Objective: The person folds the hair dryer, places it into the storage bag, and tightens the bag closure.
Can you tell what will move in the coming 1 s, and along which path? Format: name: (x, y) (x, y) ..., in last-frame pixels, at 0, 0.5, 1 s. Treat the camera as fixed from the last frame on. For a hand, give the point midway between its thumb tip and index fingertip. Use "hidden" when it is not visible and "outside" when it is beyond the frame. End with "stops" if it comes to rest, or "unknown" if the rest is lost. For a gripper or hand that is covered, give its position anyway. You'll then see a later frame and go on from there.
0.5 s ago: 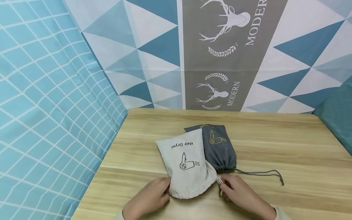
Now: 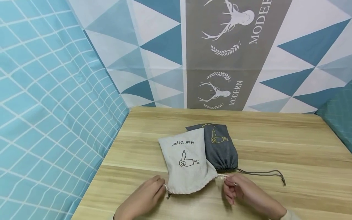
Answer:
left hand: (161, 192) (156, 187) unknown
right hand: (226, 188) (238, 173) unknown

